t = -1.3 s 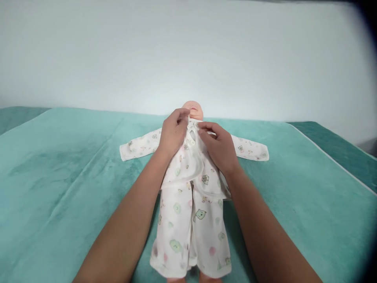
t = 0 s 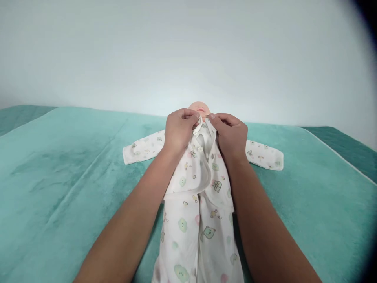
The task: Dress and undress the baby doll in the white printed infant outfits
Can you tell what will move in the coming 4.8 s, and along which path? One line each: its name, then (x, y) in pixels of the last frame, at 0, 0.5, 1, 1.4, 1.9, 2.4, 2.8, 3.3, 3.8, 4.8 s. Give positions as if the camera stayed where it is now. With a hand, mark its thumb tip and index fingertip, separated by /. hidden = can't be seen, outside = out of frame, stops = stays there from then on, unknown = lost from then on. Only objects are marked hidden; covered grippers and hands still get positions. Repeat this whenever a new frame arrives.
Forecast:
left hand: (198, 115)/(199, 118) (201, 119)/(201, 121) (199, 118)/(200, 121) (201, 121)/(199, 121) (199, 127)/(198, 116) (197, 128)/(197, 113) (198, 127)/(198, 115) (193, 126)/(199, 120) (189, 129)/(196, 130) (198, 139)/(197, 140)
right hand: (212, 116)/(210, 119) (206, 120)/(204, 123) (204, 124)/(199, 124) (206, 121)/(202, 125) (205, 125)/(204, 121) (201, 128)/(203, 122) (203, 127)/(204, 120) (215, 134)/(202, 129) (212, 145)/(201, 135) (212, 140)/(210, 147)

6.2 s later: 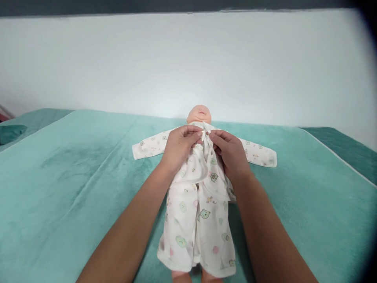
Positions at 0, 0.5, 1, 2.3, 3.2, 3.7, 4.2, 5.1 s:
left hand: (203, 133)/(204, 134) (206, 135)/(204, 135) (204, 136)/(201, 139) (201, 139)/(202, 131) (201, 146)/(202, 150) (202, 149)/(201, 153) (210, 150)/(207, 152) (209, 152)/(206, 150)
right hand: (210, 134)/(209, 137) (207, 136)/(206, 136) (206, 139)/(207, 137) (202, 145)/(205, 136) (199, 156)/(215, 159) (211, 149)/(222, 160) (211, 147)/(215, 159) (210, 145)/(216, 159)

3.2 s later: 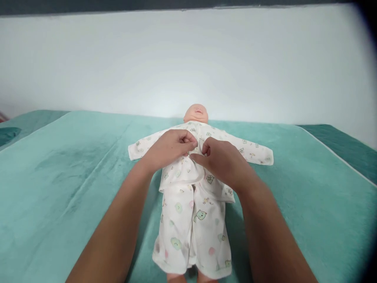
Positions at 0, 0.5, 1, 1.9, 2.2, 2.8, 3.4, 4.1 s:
left hand: (196, 145)/(198, 149) (197, 149)/(196, 153) (204, 150)/(202, 152) (203, 152)/(201, 149) (203, 151)/(201, 149) (209, 152)/(202, 150) (205, 155)/(199, 152) (205, 153)/(199, 150)
right hand: (194, 156)/(210, 159) (207, 148)/(217, 160) (206, 147)/(210, 159) (204, 145)/(211, 159) (203, 145)/(210, 159) (203, 156)/(203, 153) (204, 158)/(205, 154) (204, 151)/(204, 152)

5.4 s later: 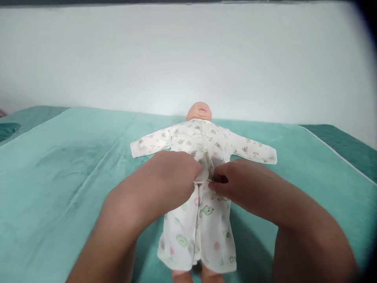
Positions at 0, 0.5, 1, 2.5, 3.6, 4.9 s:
right hand: (217, 182)/(233, 192) (213, 176)/(220, 184) (213, 172)/(224, 181) (210, 130)/(203, 127) (208, 131)/(201, 127) (207, 153)/(207, 150)

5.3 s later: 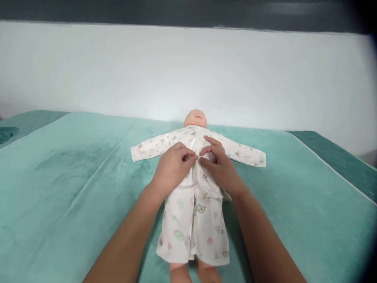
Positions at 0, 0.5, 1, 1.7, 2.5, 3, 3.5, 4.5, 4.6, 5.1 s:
left hand: (196, 156)/(196, 161) (194, 156)/(195, 158) (194, 154)/(198, 156) (196, 155)/(199, 159) (195, 158)/(199, 158) (194, 162)/(197, 155) (175, 149)/(178, 140) (128, 153)/(128, 145) (128, 154)/(130, 147) (128, 171)/(131, 162)
right hand: (202, 159)/(202, 156) (203, 159)/(202, 157) (203, 158)/(201, 157) (203, 158)/(202, 157) (203, 158)/(202, 156) (204, 155)/(202, 155) (218, 148)/(217, 139) (278, 166)/(275, 161) (278, 182)/(273, 175) outside/(191, 275)

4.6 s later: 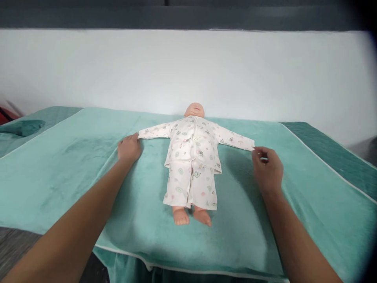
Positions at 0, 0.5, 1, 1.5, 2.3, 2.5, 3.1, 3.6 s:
left hand: (137, 140)/(138, 135) (138, 152)/(139, 146) (140, 156)/(141, 151) stops
right hand: (256, 157)/(254, 153) (191, 217)/(186, 211) (194, 227)/(189, 230) (176, 210)/(169, 211) (217, 215)/(212, 203) (209, 209)/(207, 209) (216, 220)/(213, 218) (213, 141)/(210, 142)

